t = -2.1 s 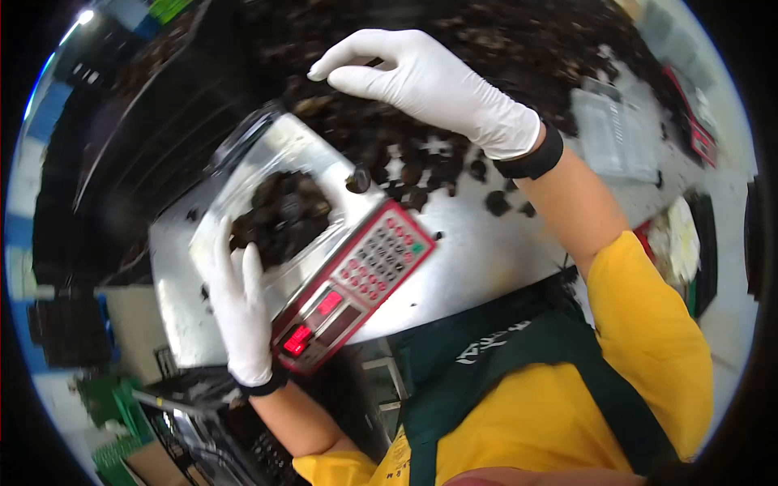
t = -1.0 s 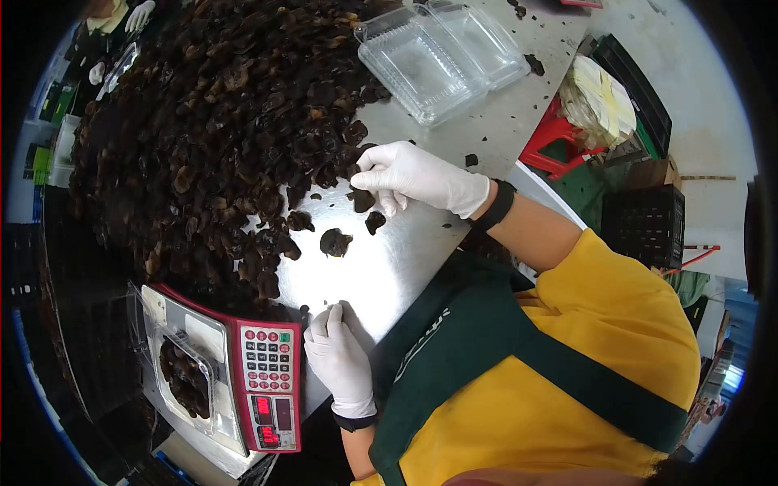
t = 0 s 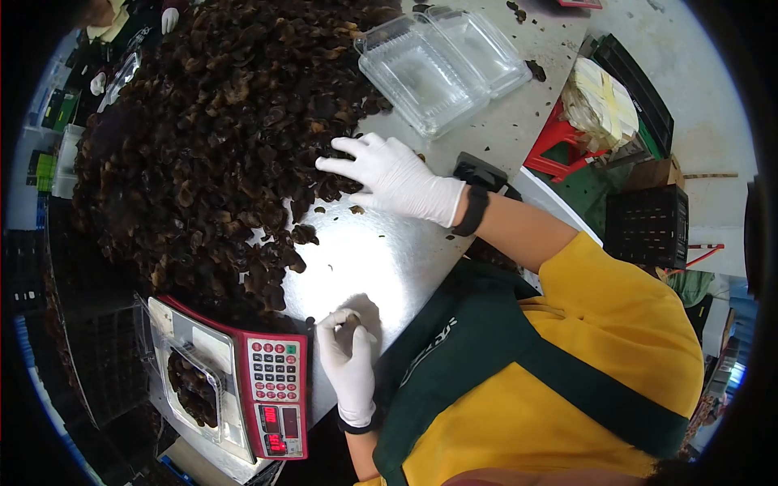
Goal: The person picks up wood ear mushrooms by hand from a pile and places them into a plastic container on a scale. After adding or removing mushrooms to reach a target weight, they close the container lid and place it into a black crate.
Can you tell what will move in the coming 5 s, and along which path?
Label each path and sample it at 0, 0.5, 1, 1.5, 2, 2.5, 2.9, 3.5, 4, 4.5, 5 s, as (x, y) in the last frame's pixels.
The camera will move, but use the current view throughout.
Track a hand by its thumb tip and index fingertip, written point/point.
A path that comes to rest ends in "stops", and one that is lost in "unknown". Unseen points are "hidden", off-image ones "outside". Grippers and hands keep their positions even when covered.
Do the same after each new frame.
handful of wood ear mushrooms: hidden hidden (318, 161) (279, 212) (166, 333) (208, 401) (192, 389) (192, 389) hidden hidden hidden
dark wood ear mushroom piece: (345, 333) (365, 341) (360, 353) (266, 437) hidden hidden hidden hidden hidden hidden hidden
left hand: (362, 331)/(349, 314) (340, 350)/(355, 322) (353, 365)/(353, 343) (262, 437)/(242, 424) (195, 425)/(163, 413) (217, 443)/(184, 435) (226, 463)/(194, 461) (226, 468)/(202, 461) (241, 448)/(222, 434) (179, 471)/(163, 456) (154, 430)/(152, 421)
right hand: (353, 191)/(326, 159) (309, 198)/(293, 165) (314, 147)/(313, 149) (273, 225)/(246, 216) (152, 345)/(158, 338) (182, 412)/(178, 397) (114, 371)/(140, 382) (107, 335)/(127, 355) (119, 375)/(138, 374) (123, 360)/(127, 371) (135, 307)/(129, 299)

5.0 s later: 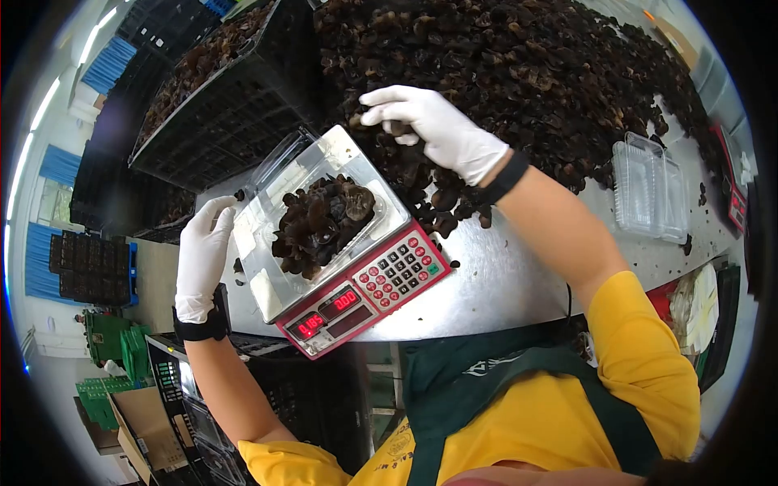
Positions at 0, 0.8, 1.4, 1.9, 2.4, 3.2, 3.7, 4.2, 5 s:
dark wood ear mushroom piece: hidden hidden hidden hidden (524, 222) (561, 288) (574, 317) (580, 289) (466, 283)
left hand: (229, 211)/(232, 203) (241, 197)/(242, 206) (238, 202)/(223, 177) (223, 232)/(209, 203) (408, 318)/(408, 278) (336, 204)/(335, 201) (539, 326)/(558, 293) (518, 312)/(531, 290) (449, 319)/(445, 292)
right hand: (376, 116)/(363, 106) (365, 185)/(365, 175) (335, 175)/(339, 167) (340, 188)/(344, 175) (540, 219)/(540, 221) (584, 299)/(581, 304) (561, 328)/(556, 333) (586, 239)/(561, 260) (447, 248)/(430, 240)

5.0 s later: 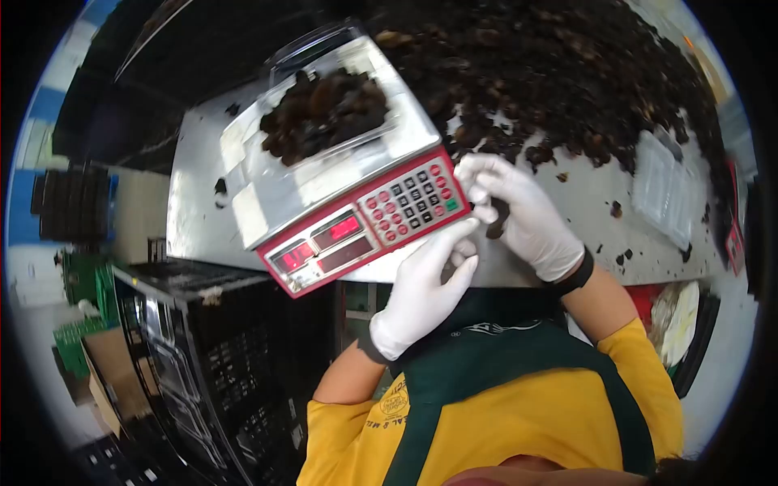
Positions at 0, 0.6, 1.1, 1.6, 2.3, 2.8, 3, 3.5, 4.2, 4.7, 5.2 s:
clear plastic clamshell container: (325, 115) (325, 115) (325, 115) (328, 127) (334, 111) (329, 112) (329, 112) (329, 112) (330, 130) (334, 117) (332, 139)
left hand: (468, 259)/(469, 226) (296, 197)/(290, 162) (192, 156)/(190, 140) (237, 126)/(213, 109) (267, 200)/(231, 147) (331, 172)/(327, 147) (372, 152)/(365, 146) (392, 199)/(388, 201) (243, 123)/(218, 114) (292, 212)/(282, 169) (315, 223)/(256, 178)
right hand: (482, 175)/(462, 164) (346, 29)/(323, 53) (385, 75)/(378, 66) (421, 83)/(415, 66) (401, 59)/(405, 65) (378, 106)/(386, 98) (392, 135)/(403, 121) (419, 201)/(423, 191) (414, 71)/(413, 64) (406, 81)/(388, 82) (434, 120)/(409, 96)

